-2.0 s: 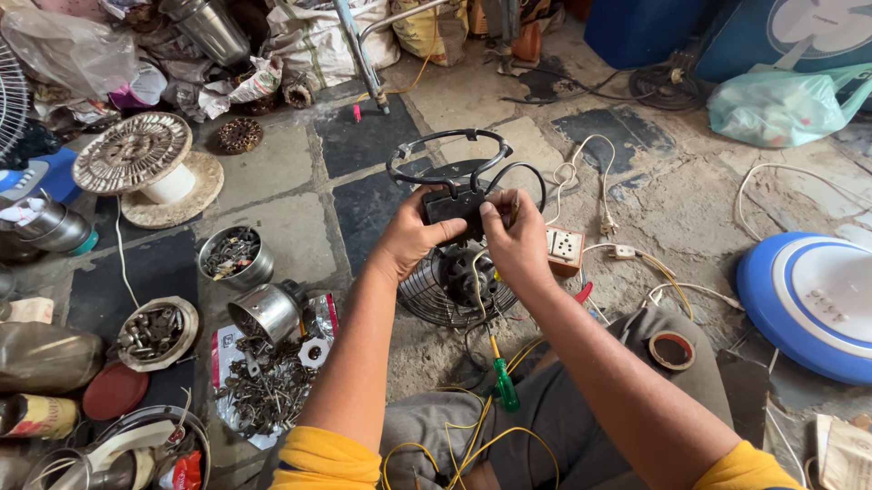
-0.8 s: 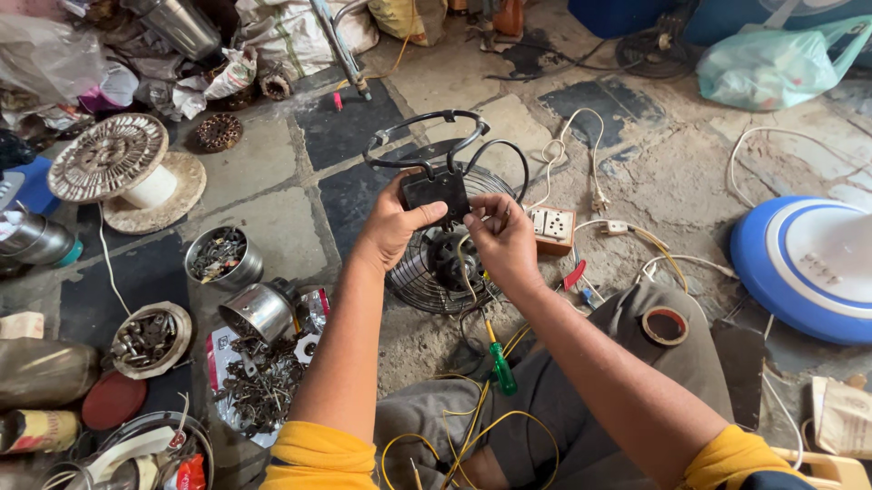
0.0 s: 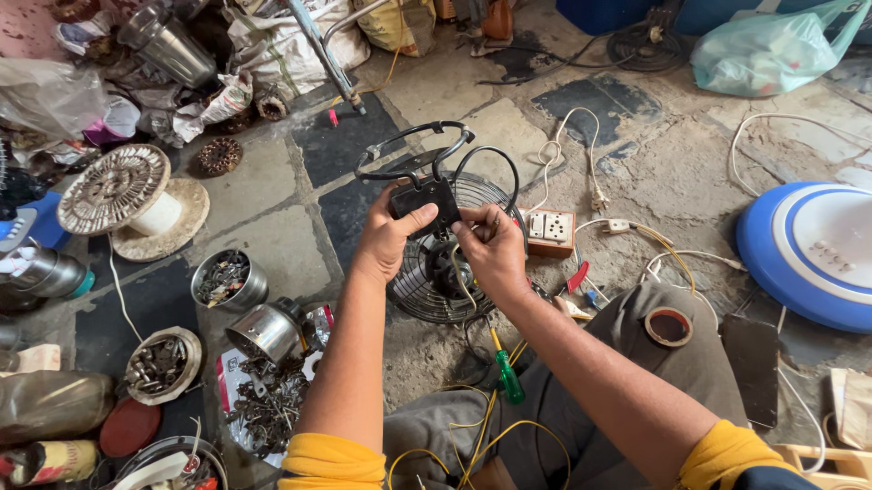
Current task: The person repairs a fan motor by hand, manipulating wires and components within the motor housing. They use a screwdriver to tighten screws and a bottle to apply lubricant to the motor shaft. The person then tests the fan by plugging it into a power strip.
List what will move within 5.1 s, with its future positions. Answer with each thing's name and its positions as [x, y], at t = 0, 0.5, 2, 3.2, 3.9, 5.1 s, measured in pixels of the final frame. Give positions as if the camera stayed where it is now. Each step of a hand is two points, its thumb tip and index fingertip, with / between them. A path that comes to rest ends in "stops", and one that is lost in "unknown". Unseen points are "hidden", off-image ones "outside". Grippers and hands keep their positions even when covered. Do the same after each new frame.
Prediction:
black fan with wire guard and ring stand: [444, 242] [443, 243] [443, 243] [439, 244] [439, 241] [462, 234]
black square cover plate: [425, 206] [424, 207] [435, 226] [437, 361] [434, 362] [464, 368]
yellow-handled screwdriver: [476, 279] [468, 285] hidden hidden hidden [505, 337]
left hand: [436, 204]/[424, 177] [355, 168]/[416, 171] [415, 186]/[423, 182] [437, 204]/[429, 184] [420, 198]/[424, 188] [426, 201]/[428, 187]
right hand: [454, 222]/[459, 216] [454, 222]/[460, 221] [461, 234]/[461, 214] [447, 224]/[449, 208] [444, 380]/[433, 335] [461, 352]/[446, 343]

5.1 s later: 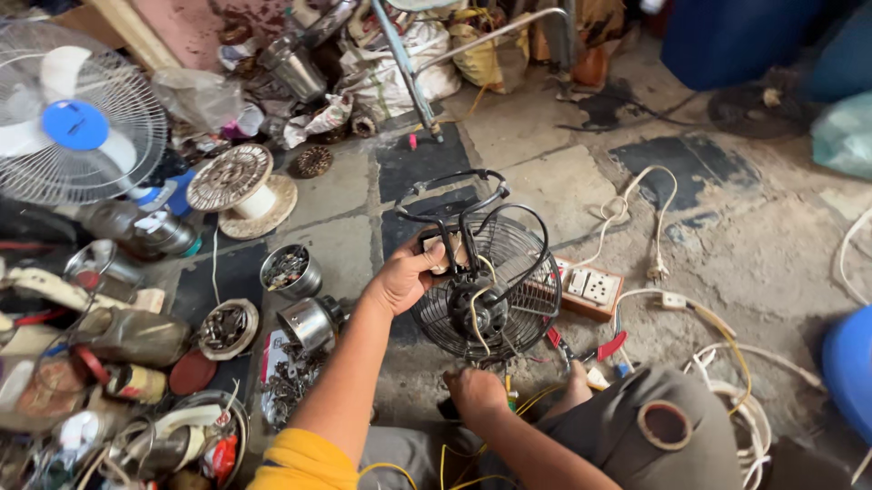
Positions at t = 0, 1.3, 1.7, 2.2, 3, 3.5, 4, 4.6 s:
black fan with wire guard and ring stand: [474, 279] [447, 277] stops
black square cover plate: [451, 407] hidden [440, 308] [492, 453] [445, 275] [437, 276] [420, 286] [426, 253]
yellow-handled screwdriver: [508, 388] hidden hidden hidden [516, 337] [510, 336] [509, 328] [507, 319]
left hand: [444, 242]/[453, 229] [448, 242]/[457, 226] [447, 244]/[454, 229] [423, 240]/[446, 228] [430, 236]/[448, 227] [432, 236]/[450, 228] [433, 237]/[450, 228] [446, 263]/[450, 225]
right hand: [461, 391]/[450, 377] [473, 299]/[461, 243] [484, 309]/[484, 271] [522, 457]/[522, 438] [487, 282]/[503, 260] [481, 281]/[494, 257] [465, 276]/[464, 254] [487, 254]/[497, 238]

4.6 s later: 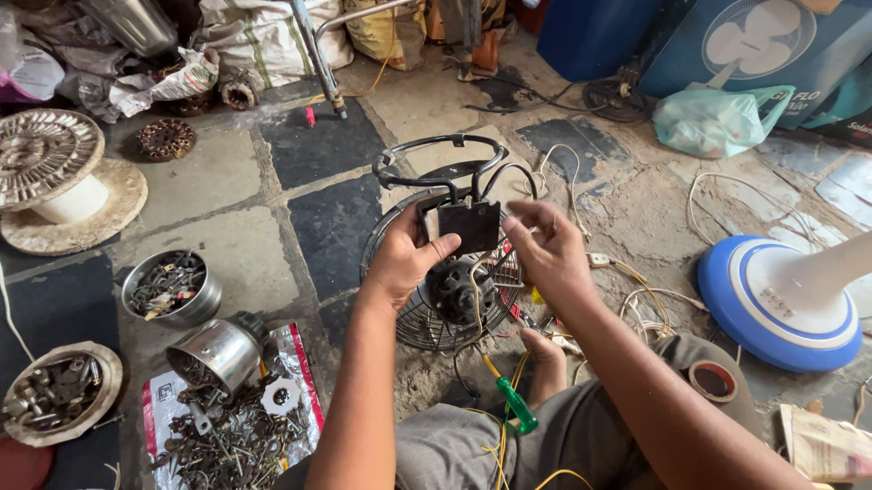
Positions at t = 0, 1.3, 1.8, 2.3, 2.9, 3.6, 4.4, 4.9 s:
black square cover plate: [469, 226] [452, 220] [448, 217] [444, 211] [448, 216] stops
yellow-handled screwdriver: [537, 291] [518, 281] [505, 294] [484, 328] [470, 320] [471, 311] [484, 304] [482, 299]
left hand: [458, 240]/[448, 197] [451, 233]/[446, 201] [447, 229]/[445, 200] [446, 222]/[440, 197] [405, 191]/[437, 197] [418, 191]/[442, 191] [421, 195]/[440, 195] [449, 213]/[445, 197]
right hand: [507, 224]/[509, 206] [484, 218]/[488, 218] [479, 237]/[481, 237] [477, 264]/[470, 245] [483, 245]/[475, 251] [482, 236]/[482, 244] [481, 239]/[484, 239] [476, 233]/[484, 236]

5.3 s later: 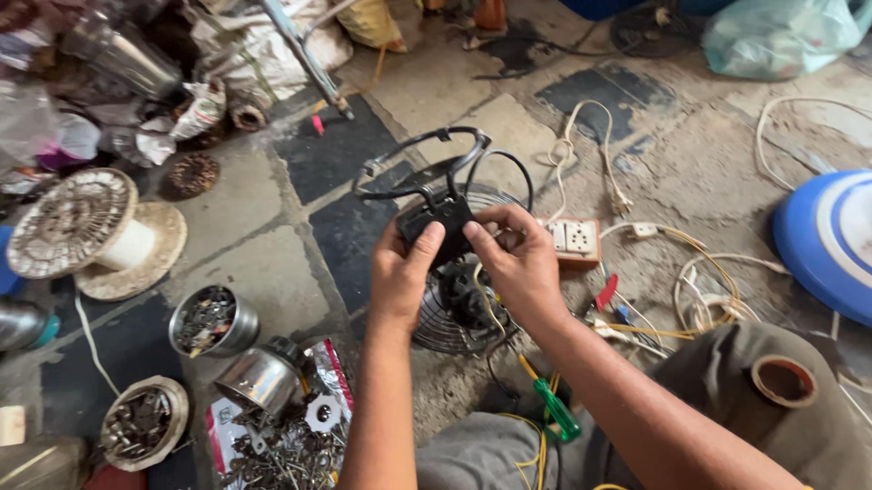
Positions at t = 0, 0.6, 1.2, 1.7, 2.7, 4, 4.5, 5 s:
black square cover plate: [436, 229] [436, 229] [438, 230] [440, 233] [450, 241] [437, 227] stops
yellow-handled screwdriver: [496, 302] [502, 285] [501, 285] [504, 289] [508, 289] hidden hidden hidden
left hand: [435, 227]/[430, 205] [436, 227]/[434, 206] [436, 228]/[434, 208] [435, 226]/[433, 207] [401, 220]/[431, 212] [389, 217]/[417, 211] [430, 224]/[423, 204] [431, 225]/[429, 210]

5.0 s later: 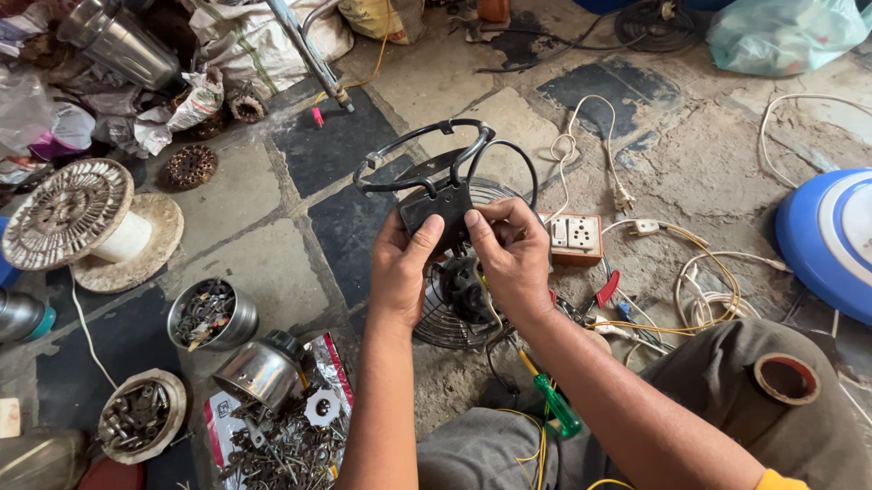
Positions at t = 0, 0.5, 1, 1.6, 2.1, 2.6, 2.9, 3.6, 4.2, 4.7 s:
yellow-handled screwdriver: hidden [489, 279] [487, 281] [495, 279] [519, 262] [521, 253] [516, 251] [526, 266] hidden hidden
left hand: [435, 219]/[433, 204] [447, 234]/[430, 194] [439, 223]/[433, 200] [441, 221]/[435, 198] [445, 227]/[435, 196] [449, 232]/[436, 195] [454, 233]/[437, 196] [451, 235]/[439, 206] [444, 229]/[437, 202] [428, 233]/[426, 209]
right hand: [471, 217]/[478, 218] [477, 224]/[483, 219] [475, 217]/[481, 215] [473, 213]/[479, 189] [465, 206]/[461, 191] [464, 211]/[460, 191] [472, 187]/[466, 194] [471, 231]/[462, 213] [486, 245]/[482, 214] [480, 263]/[477, 210]

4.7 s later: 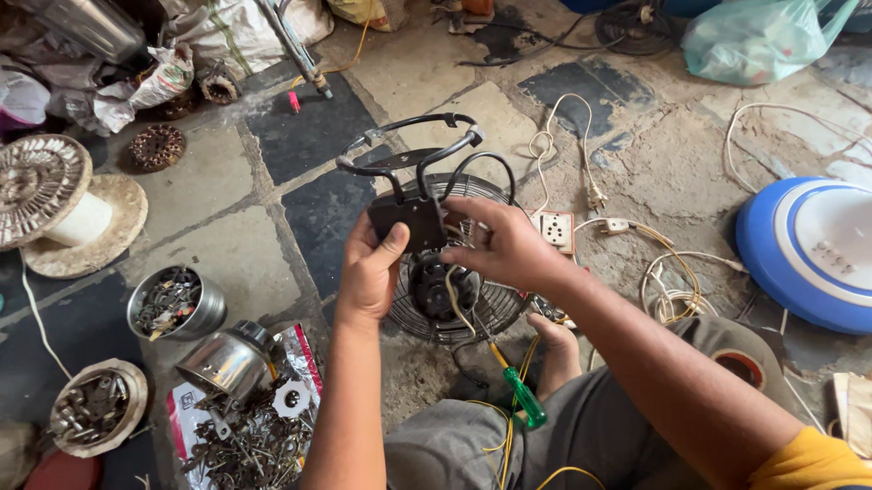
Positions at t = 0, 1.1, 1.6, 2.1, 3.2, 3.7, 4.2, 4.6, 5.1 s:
black square cover plate: [407, 226] [430, 241] [430, 242] [434, 235] [435, 241] [432, 229] [438, 227] [439, 222] [423, 222]
left hand: [402, 225]/[401, 201] [434, 248]/[421, 215] [426, 236]/[420, 215] [411, 224]/[423, 205] [427, 248]/[417, 214] [430, 237]/[418, 207] [437, 237]/[416, 208] [401, 220]/[418, 204] [435, 242]/[409, 199]
right hand: [452, 257]/[451, 204] [453, 232]/[454, 212] [454, 228]/[453, 208] [456, 218]/[456, 205] [460, 236]/[463, 203] [462, 247]/[467, 193] [457, 241]/[462, 195] [452, 241]/[460, 183] [447, 244]/[447, 200]

